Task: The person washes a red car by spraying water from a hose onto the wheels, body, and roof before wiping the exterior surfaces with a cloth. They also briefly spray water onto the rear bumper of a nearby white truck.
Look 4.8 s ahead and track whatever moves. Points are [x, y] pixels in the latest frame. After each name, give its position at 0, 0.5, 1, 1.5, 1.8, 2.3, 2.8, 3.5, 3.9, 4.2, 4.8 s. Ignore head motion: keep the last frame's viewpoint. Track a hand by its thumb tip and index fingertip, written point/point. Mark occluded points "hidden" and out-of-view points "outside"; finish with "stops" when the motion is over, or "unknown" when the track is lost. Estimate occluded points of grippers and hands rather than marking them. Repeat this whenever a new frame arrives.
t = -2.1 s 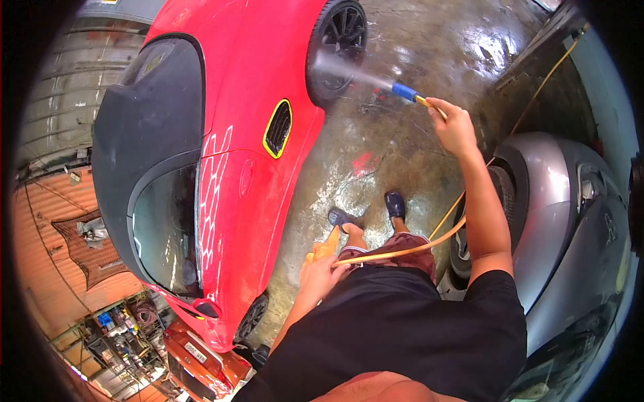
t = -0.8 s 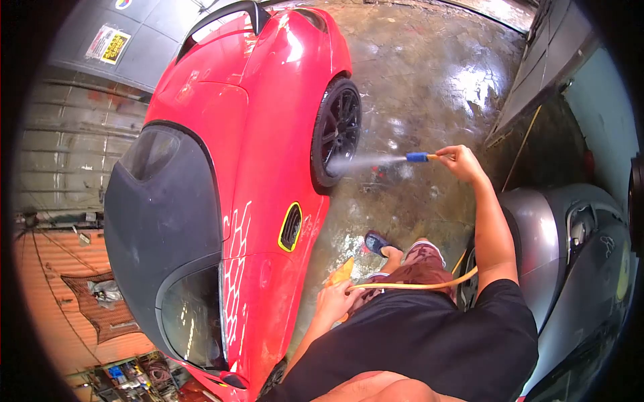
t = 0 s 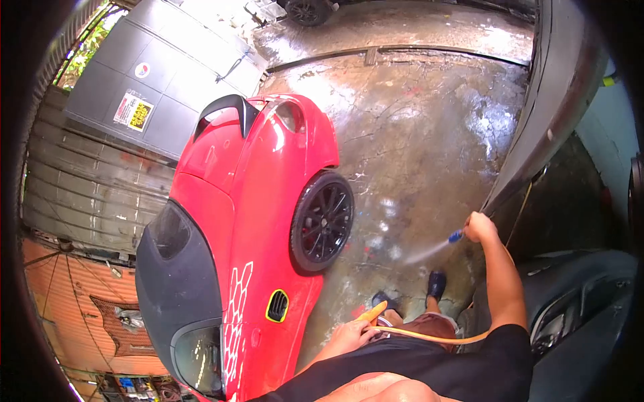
yellow hose with blue spray nozzle: [456, 236] [482, 240] [405, 151] [275, 91] [236, 86] [195, 98] [181, 71] [171, 90] [149, 135] [128, 184] [109, 217]
orange cloth: [370, 315] [388, 292] [361, 296] [329, 249] [307, 235] [302, 213] [314, 208] [321, 216] [306, 230] [278, 253] [249, 277]
left hand: [377, 330]/[371, 326] [401, 310]/[393, 308] [378, 309]/[370, 309] [347, 259]/[343, 262] [326, 236]/[324, 241] [325, 208]/[323, 216] [342, 195]/[339, 207] [352, 204]/[345, 214] [333, 216]/[331, 228] [300, 239]/[300, 250] [264, 264]/[267, 273]
right hand: [471, 231]/[472, 225] [492, 236]/[495, 229] [423, 149]/[424, 149] [283, 74]/[279, 71] [240, 61]/[238, 60] [184, 74]/[186, 76] [173, 61]/[176, 56] [159, 63]/[163, 60] [133, 102]/[135, 102] [110, 156]/[111, 156] [100, 199]/[100, 200]

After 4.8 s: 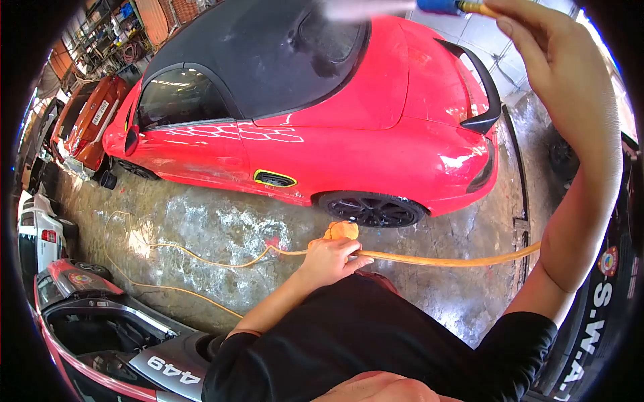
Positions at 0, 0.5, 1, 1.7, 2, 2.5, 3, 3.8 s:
yellow hose with blue spray nozzle: [438, 5] [443, 33] [475, 11] [470, 2] [487, 13] [566, 69] [579, 92] [591, 117]
orange cloth: [342, 231] [351, 222] [358, 217] [366, 218] [376, 220] [406, 225] [418, 231] [423, 239]
left hand: [369, 262]/[353, 256] [378, 254]/[364, 245] [384, 248]/[369, 240] [393, 247]/[377, 240] [400, 250]/[385, 243] [426, 255]/[410, 248] [436, 261]/[422, 251] [434, 269]/[425, 259]
right hand: [513, 31]/[499, 17] [514, 49]/[495, 29] [531, 30]/[525, 19] [553, 48]/[545, 35] [561, 69]/[553, 55] [591, 88]/[588, 80] [608, 118]/[605, 113] [613, 141]/[611, 138]

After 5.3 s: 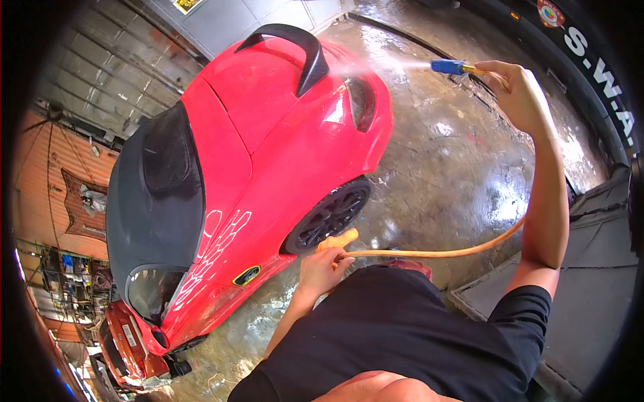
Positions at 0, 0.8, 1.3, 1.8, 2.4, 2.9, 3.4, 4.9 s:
yellow hose with blue spray nozzle: [448, 66] [380, 61] [338, 59] [327, 58] [327, 58] [369, 26] [431, 29] [450, 80]
orange cloth: [337, 241] [314, 254] [277, 222] [269, 198] [288, 195] [319, 156] [360, 143] [306, 84]
left hand: [353, 260]/[343, 256] [329, 262]/[318, 264] [288, 229]/[281, 232] [278, 205]/[271, 209] [297, 198]/[291, 207] [333, 163]/[325, 167] [373, 157]/[364, 153] [306, 82]/[299, 79]
right hand: [486, 77]/[479, 63] [403, 68]/[399, 63] [355, 63]/[356, 62] [343, 65]/[343, 64] [341, 66]/[339, 66] [383, 30]/[382, 30] [450, 34]/[448, 32] [469, 88]/[465, 84]

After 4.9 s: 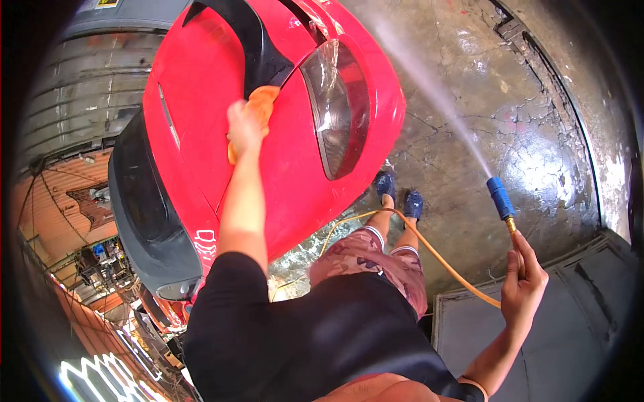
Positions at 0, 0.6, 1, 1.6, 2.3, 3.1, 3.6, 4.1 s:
yellow hose with blue spray nozzle: [500, 198] [544, 256] [445, 339] [449, 355] [450, 326] [369, 250] [352, 306] [303, 346]
orange cloth: [259, 111] [248, 270] [311, 303] [345, 324] [364, 327] [363, 354] [350, 329] [348, 347]
left hand: [258, 109]/[247, 105] [211, 277]/[219, 266] [299, 301]/[308, 294] [346, 333]/[355, 330] [368, 337]/[363, 330] [372, 354]/[368, 347] [353, 341]/[351, 338] [351, 352]/[352, 355]
right hand: [514, 253]/[517, 233] [546, 303]/[551, 286] [467, 362]/[464, 353] [465, 374]/[462, 366] [465, 340]/[461, 328] [379, 264]/[377, 256] [371, 321]/[365, 310] [324, 354]/[312, 348]

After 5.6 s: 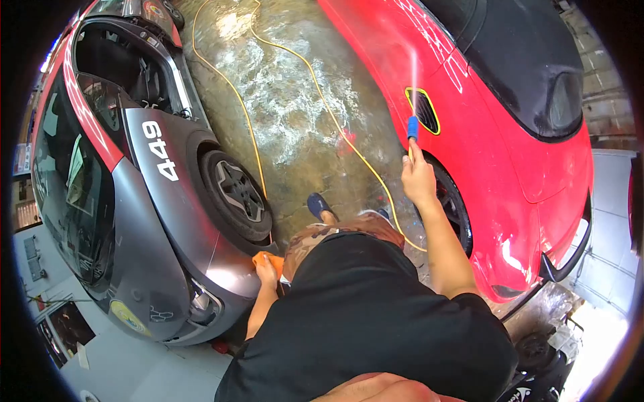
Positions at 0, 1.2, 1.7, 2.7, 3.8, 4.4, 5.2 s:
yellow hose with blue spray nozzle: [413, 128] [350, 52] [289, 28] [291, 2] [318, 32] [396, 76] [381, 78]
orange cloth: [270, 263] [239, 142] [223, 116] [216, 117] [236, 98] [252, 89] [228, 96]
left hand: [264, 253]/[264, 254] [235, 152]/[238, 152] [215, 120]/[219, 119] [215, 113]/[217, 115] [233, 100]/[241, 104] [256, 85]/[266, 93] [231, 96]/[237, 105]
right hand: [406, 158]/[412, 141] [346, 73]/[355, 64] [289, 46]/[300, 31] [266, 33]/[285, 19] [291, 70]/[313, 53] [342, 116]/[375, 105] [346, 117]/[377, 106]

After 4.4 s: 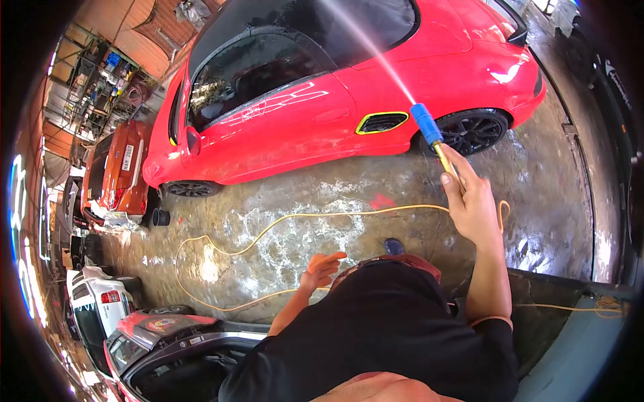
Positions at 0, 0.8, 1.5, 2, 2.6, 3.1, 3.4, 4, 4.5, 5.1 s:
yellow hose with blue spray nozzle: [426, 125] [412, 139] [459, 131] [441, 144] [437, 115] [348, 92] [267, 45] [155, 81] [170, 41] [169, 44]
orange cloth: [324, 268] [315, 295] [329, 264] [321, 285] [324, 274] [323, 284] [319, 291] [321, 308] [319, 301] [325, 303]
left hand: [323, 264]/[332, 257] [318, 291]/[327, 289] [323, 267]/[335, 267] [323, 278]/[334, 278] [326, 275]/[336, 274] [324, 286]/[334, 283] [322, 292]/[331, 288] [320, 307]/[325, 301] [314, 303]/[321, 294] [322, 306]/[324, 299]
right hand: [448, 179]/[446, 151] [440, 179]/[437, 151] [466, 173]/[468, 150] [456, 181]/[455, 158] [451, 164]/[451, 138] [386, 132]/[377, 107] [305, 50]/[295, 34] [169, 70]/[176, 63] [179, 31]/[192, 22] [171, 32]/[180, 21]

